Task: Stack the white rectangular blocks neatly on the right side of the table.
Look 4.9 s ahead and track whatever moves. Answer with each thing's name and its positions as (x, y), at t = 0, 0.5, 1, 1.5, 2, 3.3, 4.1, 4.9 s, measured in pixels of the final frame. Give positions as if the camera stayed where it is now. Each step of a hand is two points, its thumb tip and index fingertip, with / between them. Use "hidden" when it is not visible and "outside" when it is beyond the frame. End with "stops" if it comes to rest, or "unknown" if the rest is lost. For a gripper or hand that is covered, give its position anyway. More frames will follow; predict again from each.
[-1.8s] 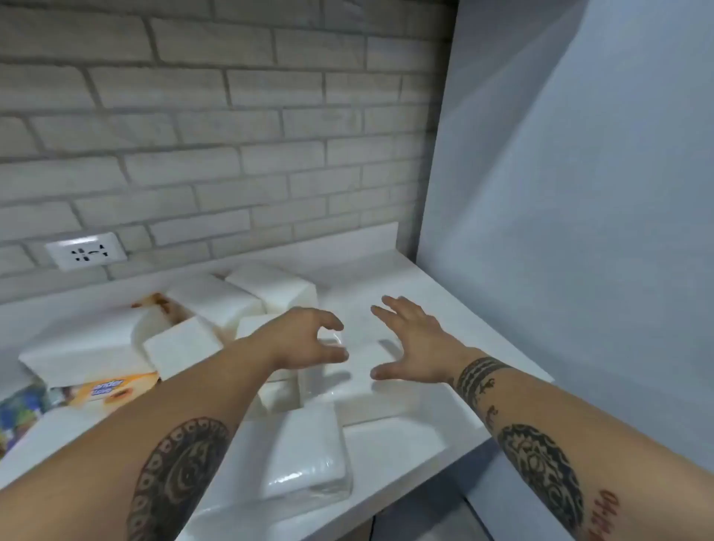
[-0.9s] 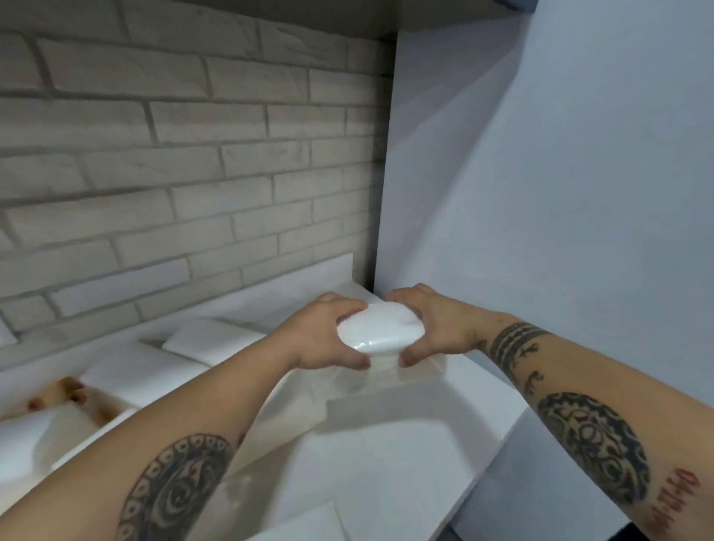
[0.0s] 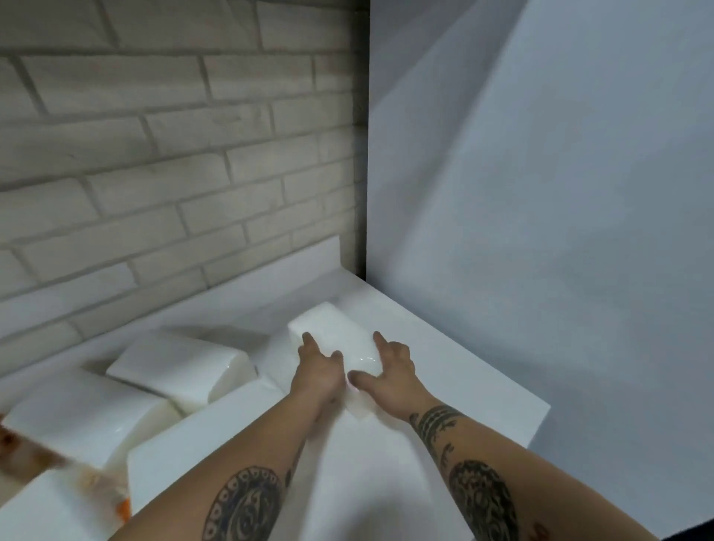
white plastic-wrapped block: (334, 344) (345, 305) (350, 273) (352, 264) (361, 265) stops
white plastic-wrapped block: (195, 443) (195, 443) (195, 443) (195, 443) (195, 443) (262, 468) (291, 330) (305, 307)
left hand: (333, 349)/(301, 330) (345, 314)/(316, 295) (351, 278)/(324, 266) (351, 263)/(326, 256) (323, 263)/(300, 262) (266, 513)/(247, 409) (273, 302)/(252, 294) (302, 308)/(292, 304)
right hand: (348, 373)/(378, 334) (367, 320)/(375, 294) (369, 284)/(375, 261) (371, 273)/(368, 256) (351, 264)/(355, 247) (269, 398)/(288, 375) (301, 289)/(333, 272) (318, 323)/(334, 288)

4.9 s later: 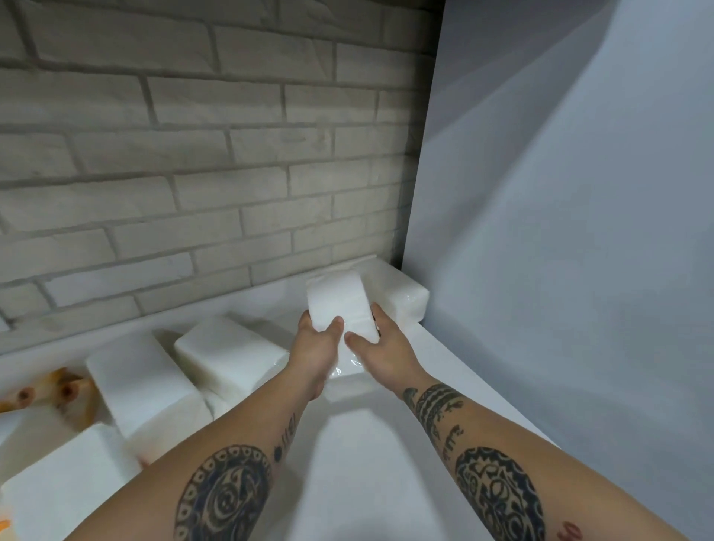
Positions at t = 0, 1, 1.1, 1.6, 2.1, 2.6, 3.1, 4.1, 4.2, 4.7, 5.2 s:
white plastic-wrapped block: (341, 316) (345, 315) (346, 312) (348, 299) (352, 300) (350, 300) (356, 300) stops
white plastic-wrapped block: (229, 356) (229, 356) (229, 356) (229, 356) (229, 356) (229, 356) (229, 356) (259, 343) (258, 324) (274, 302) (279, 329)
left hand: (337, 317)/(327, 312) (348, 320)/(331, 319) (350, 311)/(334, 314) (353, 295)/(344, 299) (356, 288)/(346, 297) (358, 289)/(333, 295) (293, 296)/(285, 287) (253, 367)/(236, 347) (258, 339)/(230, 324) (269, 306)/(240, 296) (276, 331)/(264, 322)
right hand: (350, 333)/(369, 303) (360, 333)/(361, 319) (361, 328)/(362, 310) (361, 313)/(366, 290) (370, 292)/(379, 273) (375, 292)/(387, 281) (322, 304)/(322, 289) (280, 389)/(278, 360) (281, 372)/(279, 340) (286, 311)/(290, 289) (292, 342)/(310, 307)

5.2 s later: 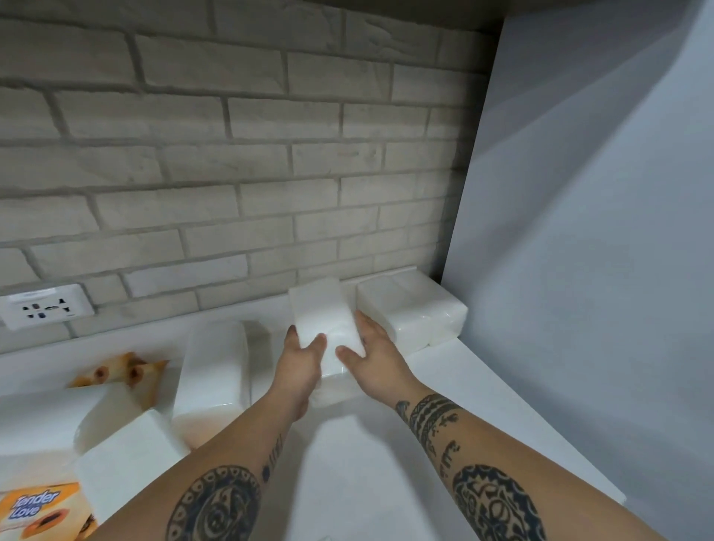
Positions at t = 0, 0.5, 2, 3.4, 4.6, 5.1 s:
white plastic-wrapped block: (327, 331) (347, 349) (354, 323) stops
white plastic-wrapped block: (132, 466) (132, 466) (132, 466) (132, 466) (163, 431) (220, 380)
left hand: (325, 332)/(311, 324) (346, 346)/(331, 345) (354, 316)/(333, 310) (279, 372)/(285, 369) (175, 442)/(97, 417) (206, 396)/(187, 354)
right hand: (339, 345)/(357, 313) (358, 381)/(358, 345) (369, 340)/(378, 306) (317, 388)/(317, 354) (153, 522)/(198, 473) (194, 440)/(207, 399)

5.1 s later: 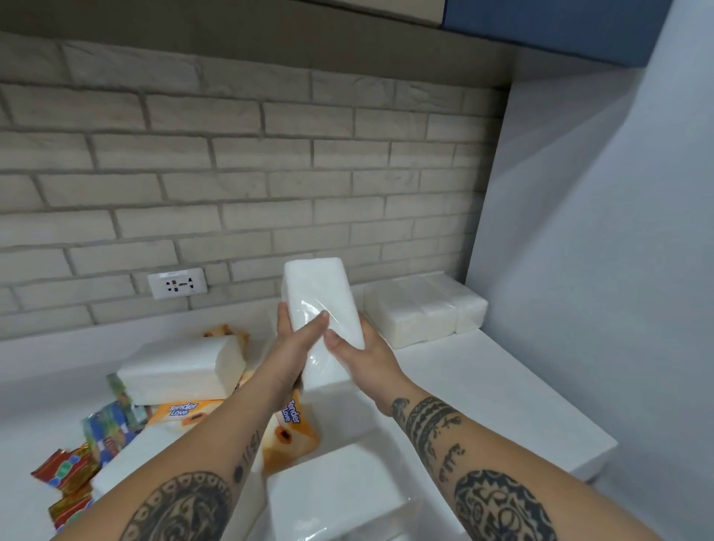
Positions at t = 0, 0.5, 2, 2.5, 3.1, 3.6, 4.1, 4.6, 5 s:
white plastic-wrapped block: (322, 318) (346, 329) (362, 322) (363, 318) stops
white plastic-wrapped block: (300, 330) (300, 330) (300, 330) (300, 330) (304, 338) (294, 322) (324, 307) (387, 306) (457, 276)
left hand: (330, 312)/(304, 300) (346, 325)/(342, 318) (357, 307)/(354, 314) (358, 294)/(347, 313) (326, 318)/(299, 316) (294, 325)/(273, 316) (310, 290)/(309, 305) (383, 290)/(374, 298) (456, 288)/(452, 279)
right hand: (328, 331)/(330, 314) (358, 342)/(364, 329) (374, 335)/(377, 303) (374, 333)/(378, 302) (347, 337)/(344, 306) (326, 318)/(331, 314) (315, 316)/(355, 290) (401, 308)/(405, 301) (469, 281)/(469, 282)

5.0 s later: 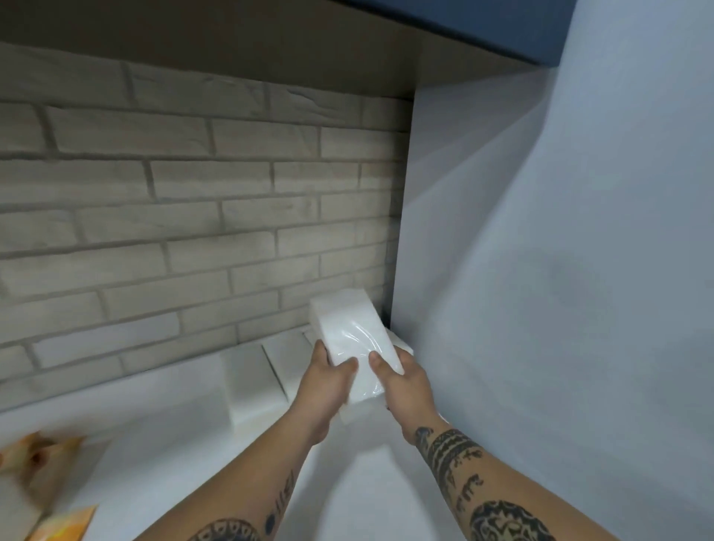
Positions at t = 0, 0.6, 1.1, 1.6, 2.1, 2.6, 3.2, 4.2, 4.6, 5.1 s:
white plastic-wrapped block: (355, 344) (383, 307) (373, 311) (367, 311) (374, 310) stops
white plastic-wrapped block: outside outside outside outside outside outside outside outside (301, 396) (329, 322)
left hand: (353, 362)/(350, 347) (383, 314)/(382, 308) (384, 322)/(376, 318) (377, 313)/(356, 312) (342, 330)/(334, 323) outside outside outside/(242, 508) (296, 394)/(291, 374) (316, 322)/(320, 322)
right hand: (369, 352)/(374, 348) (397, 309)/(411, 314) (389, 310)/(400, 312) (384, 309)/(405, 306) (379, 317)/(389, 302) outside/(206, 534) outside (289, 491)/(297, 456) (315, 387)/(312, 371) (352, 310)/(348, 307)

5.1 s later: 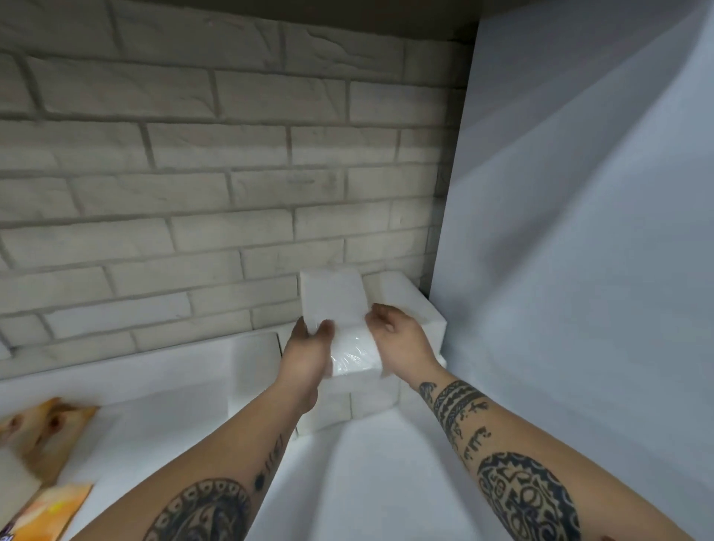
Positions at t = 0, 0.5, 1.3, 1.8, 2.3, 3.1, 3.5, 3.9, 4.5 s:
white plastic-wrapped block: (340, 323) (360, 325) stops
white plastic-wrapped block: outside outside outside outside outside outside outside outside (3, 529)
left hand: (326, 322)/(332, 321) (346, 312)/(348, 328) (352, 303)/(329, 320) (316, 303)/(307, 314) (140, 406)/(156, 407) outside outside outside outside
right hand: (370, 312)/(368, 307) (392, 310)/(390, 301) (376, 319)/(390, 304) (365, 315)/(376, 297) (170, 416)/(162, 417) outside outside outside outside/(10, 506)

